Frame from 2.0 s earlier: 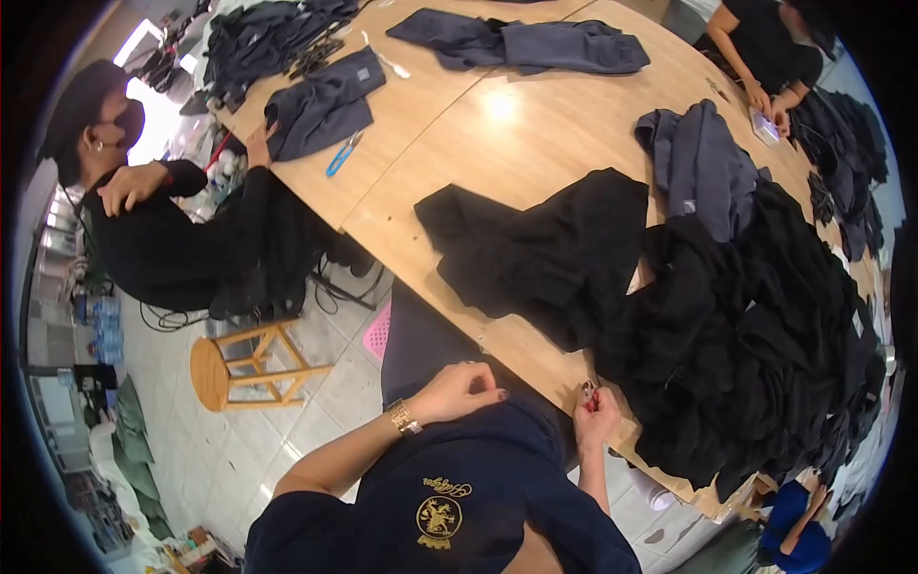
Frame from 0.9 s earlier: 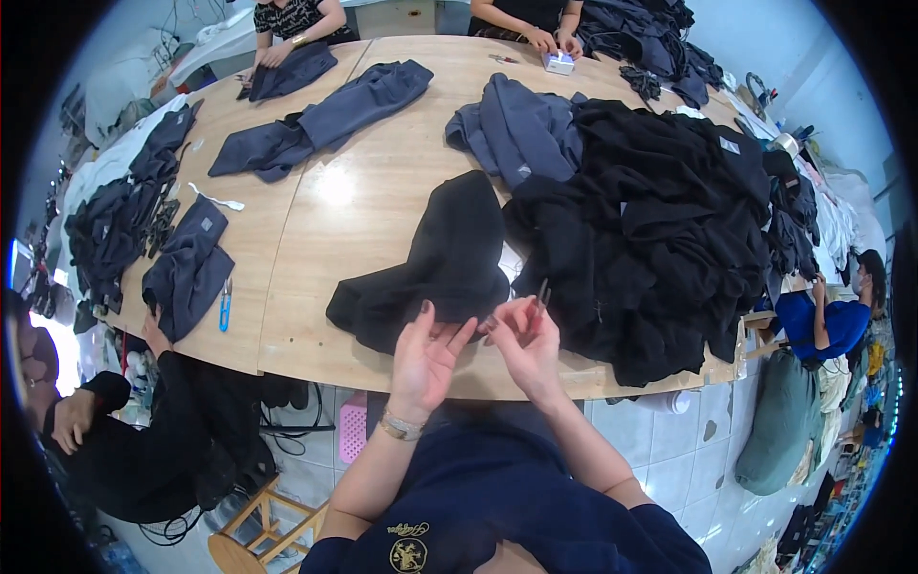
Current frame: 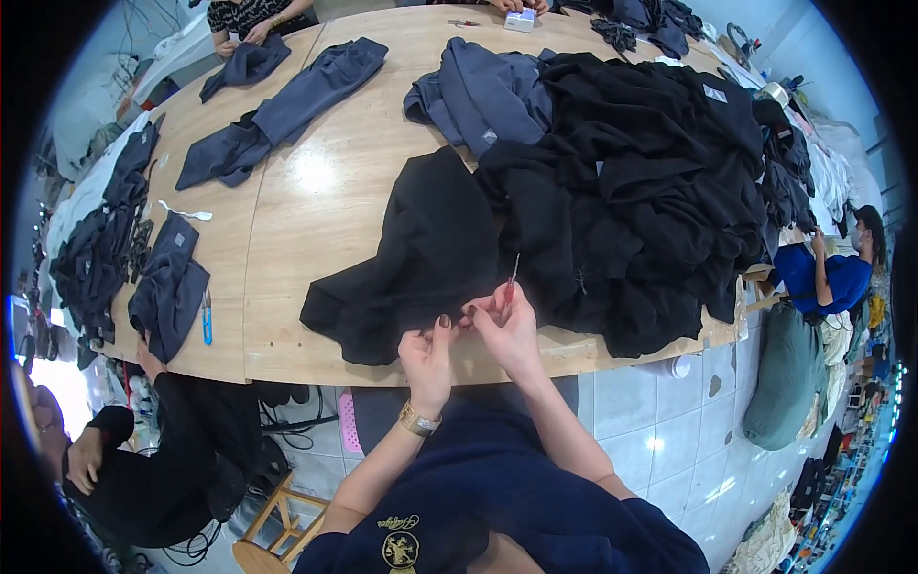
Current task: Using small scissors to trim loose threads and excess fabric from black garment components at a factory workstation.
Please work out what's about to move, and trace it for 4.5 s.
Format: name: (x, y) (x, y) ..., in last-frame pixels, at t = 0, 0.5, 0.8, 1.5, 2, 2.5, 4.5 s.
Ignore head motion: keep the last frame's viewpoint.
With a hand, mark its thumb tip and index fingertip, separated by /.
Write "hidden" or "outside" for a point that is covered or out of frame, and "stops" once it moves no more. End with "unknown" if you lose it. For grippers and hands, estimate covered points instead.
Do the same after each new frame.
black garment: (416, 265) (412, 263) (426, 257) (431, 246) (433, 254) (417, 255) (412, 264)
red-handled thread snips: (511, 284) (511, 282) (490, 291) (471, 285) (501, 284) (529, 284) (490, 289)
left hand: (440, 319)/(446, 327) (444, 319)/(449, 326) (438, 317)/(439, 334) (436, 312)/(435, 322) (345, 285)/(358, 275) (415, 301)/(432, 297) (455, 327)/(454, 329)
right hand: (475, 305)/(493, 304) (469, 308)/(489, 303) (467, 309)/(476, 299) (451, 300)/(467, 296) (479, 292)/(493, 289) (480, 302)/(505, 303) (468, 307)/(467, 309)

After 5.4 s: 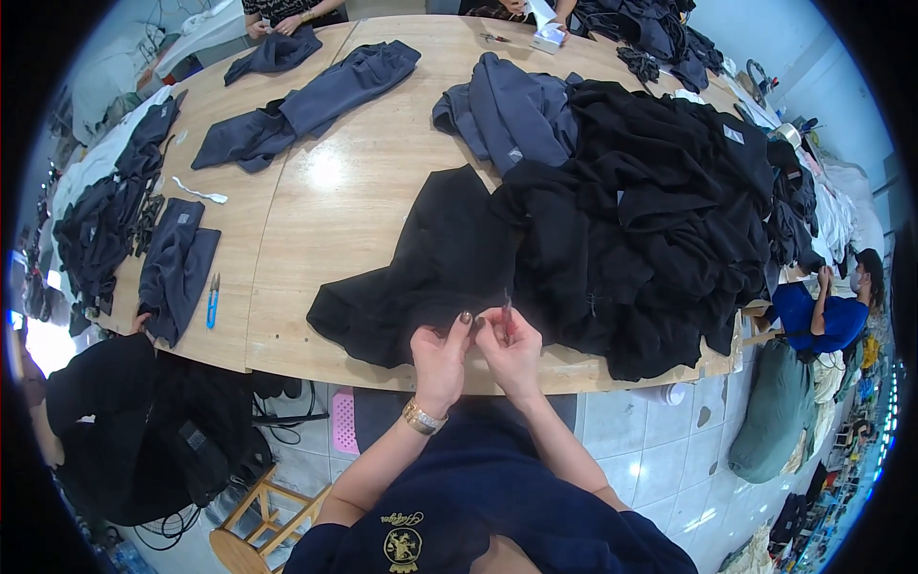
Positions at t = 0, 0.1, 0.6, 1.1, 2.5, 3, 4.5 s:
red-handled thread snips: (506, 311) (508, 309) (501, 323) (489, 324) (496, 315) (498, 312) (437, 334)
left hand: (463, 316)/(465, 319) (464, 318)/(465, 326) (458, 314)/(459, 325) (458, 318)/(462, 315) (464, 332)/(466, 343) (462, 327)/(469, 336) (411, 305)/(424, 311)
right hand: (479, 323)/(480, 319) (479, 323)/(479, 319) (489, 335)/(509, 334) (488, 337)/(505, 333) (481, 321)/(482, 318) (482, 319)/(483, 316) (448, 332)/(452, 321)

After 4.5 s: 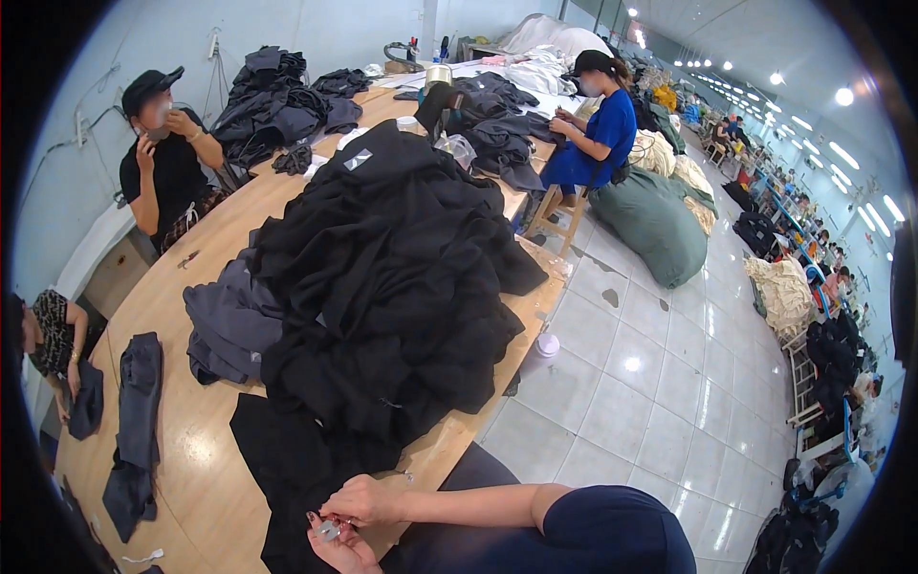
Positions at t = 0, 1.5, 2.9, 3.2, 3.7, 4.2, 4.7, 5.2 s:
black garment: (294, 481) (282, 495) (286, 490) (289, 490) (300, 470) (294, 473) stops
red-handled thread snips: (331, 528) (335, 458) (344, 490) (342, 498) (351, 481) (328, 489) (324, 499) (324, 501)
left hand: (307, 523)/(317, 519) (332, 513)/(324, 512) (321, 509)/(316, 504) (332, 506)/(328, 506) (335, 503)/(331, 503) (316, 510)/(318, 498) (309, 511)/(321, 495) (308, 513)/(320, 500)
right hand: (337, 520)/(328, 513) (326, 489)/(336, 483) (342, 495)/(329, 484) (343, 499)/(336, 492) (342, 492)/(340, 485) (334, 501)/(337, 491) (335, 509)/(335, 497) (337, 510)/(337, 498)

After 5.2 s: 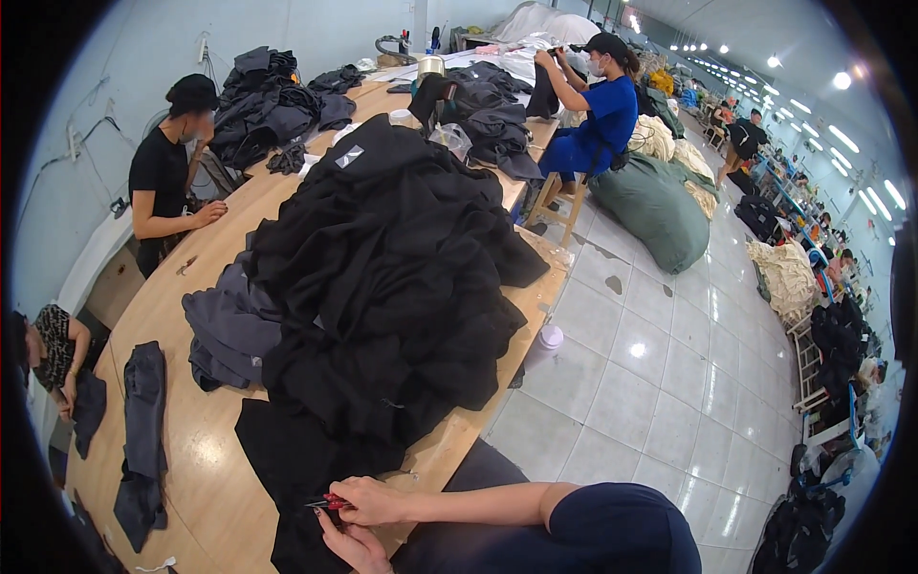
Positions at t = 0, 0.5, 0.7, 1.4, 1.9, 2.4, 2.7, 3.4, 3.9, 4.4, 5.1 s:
black garment: (294, 478) (295, 478) (295, 478) (296, 493) (283, 514) (281, 517) (282, 512) stops
red-handled thread snips: (330, 502) (330, 502) (329, 505) (328, 515) (344, 482) (341, 499) (344, 503) (344, 484) (337, 489) (339, 483) (346, 504)
left hand: (314, 515)/(327, 501) (315, 515)/(327, 500) (315, 514)/(326, 499) (315, 520)/(325, 511) (307, 533)/(315, 517) (307, 533)/(312, 524) (310, 530)/(313, 521) (319, 528)/(316, 519) (344, 518)/(340, 517) (327, 521)/(319, 512) (318, 527)/(313, 517)

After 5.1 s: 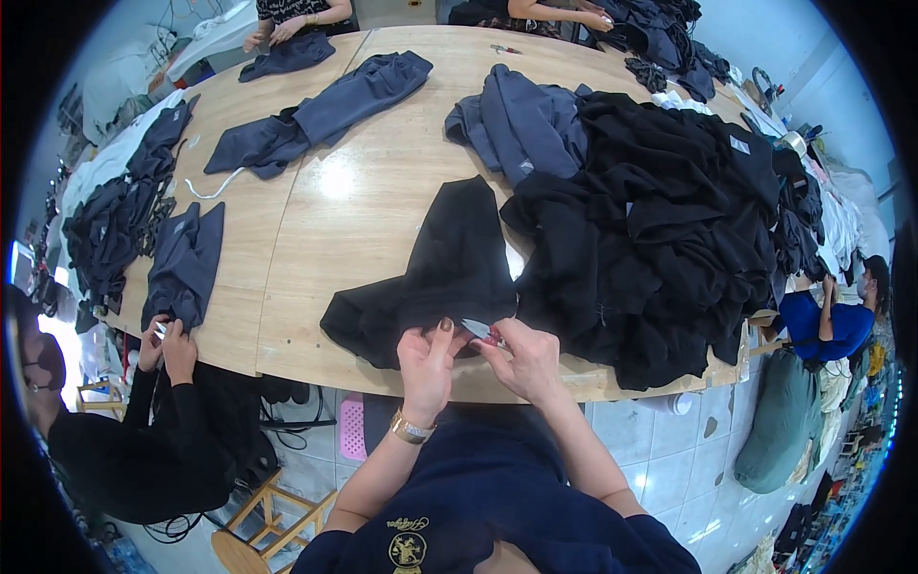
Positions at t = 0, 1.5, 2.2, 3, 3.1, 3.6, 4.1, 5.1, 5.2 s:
red-handled thread snips: (485, 333) (474, 328) (492, 329) (489, 330) (488, 330) (487, 331) (493, 330) (504, 310) (511, 307)
left hand: (445, 323)/(450, 311) (459, 336)/(460, 330) (446, 321)/(452, 316) (448, 322)/(453, 315) (448, 322)/(453, 315) (447, 326)/(452, 317) (450, 328)/(455, 318) (463, 335)/(462, 331) (459, 330)/(462, 323)
right hand: (479, 343)/(499, 340) (474, 335)/(481, 322) (487, 341)/(502, 334) (486, 344)/(501, 338) (485, 344)/(501, 338) (487, 343)/(503, 338) (485, 342)/(500, 335) (487, 322)/(489, 326) (488, 325)/(487, 326)

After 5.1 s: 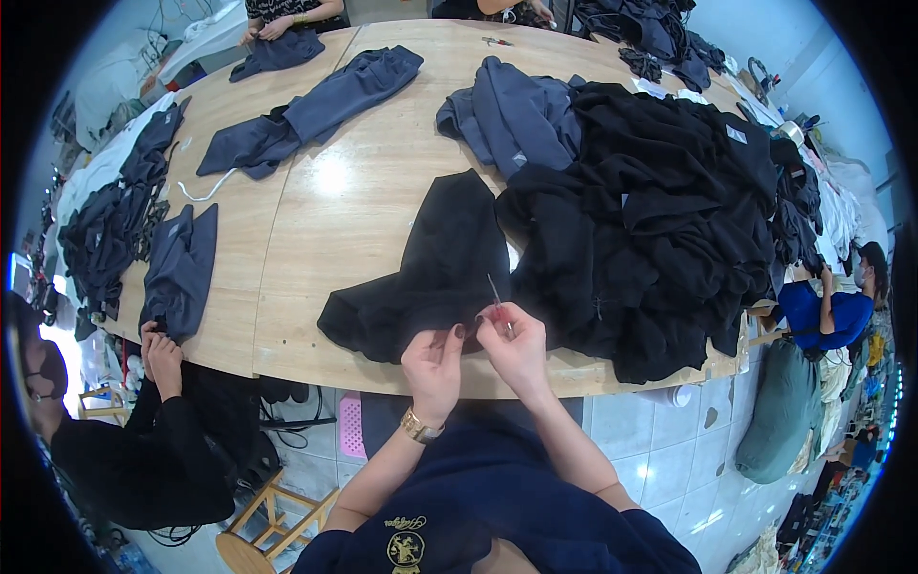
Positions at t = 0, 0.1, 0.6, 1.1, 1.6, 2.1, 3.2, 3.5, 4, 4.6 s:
red-handled thread snips: (499, 306) (505, 303) (487, 328) (494, 323) (509, 296) (494, 298) (494, 319) (490, 321) (497, 318) (500, 327)
left hand: (458, 333)/(457, 328) (454, 328)/(456, 320) (442, 322)/(448, 308) (446, 324)/(450, 311) (444, 317)/(453, 305) (444, 319)/(454, 310) (438, 318)/(442, 312) (440, 320)/(443, 313) (436, 319)/(443, 313) (425, 321)/(444, 315)
right hand: (482, 319)/(484, 322) (483, 322)/(482, 322) (483, 341)/(497, 333) (487, 336)/(499, 330) (486, 307)/(497, 312) (477, 314)/(482, 315) (486, 329)/(503, 326) (485, 332)/(503, 326) (477, 327)/(493, 329) (477, 328)/(486, 321)

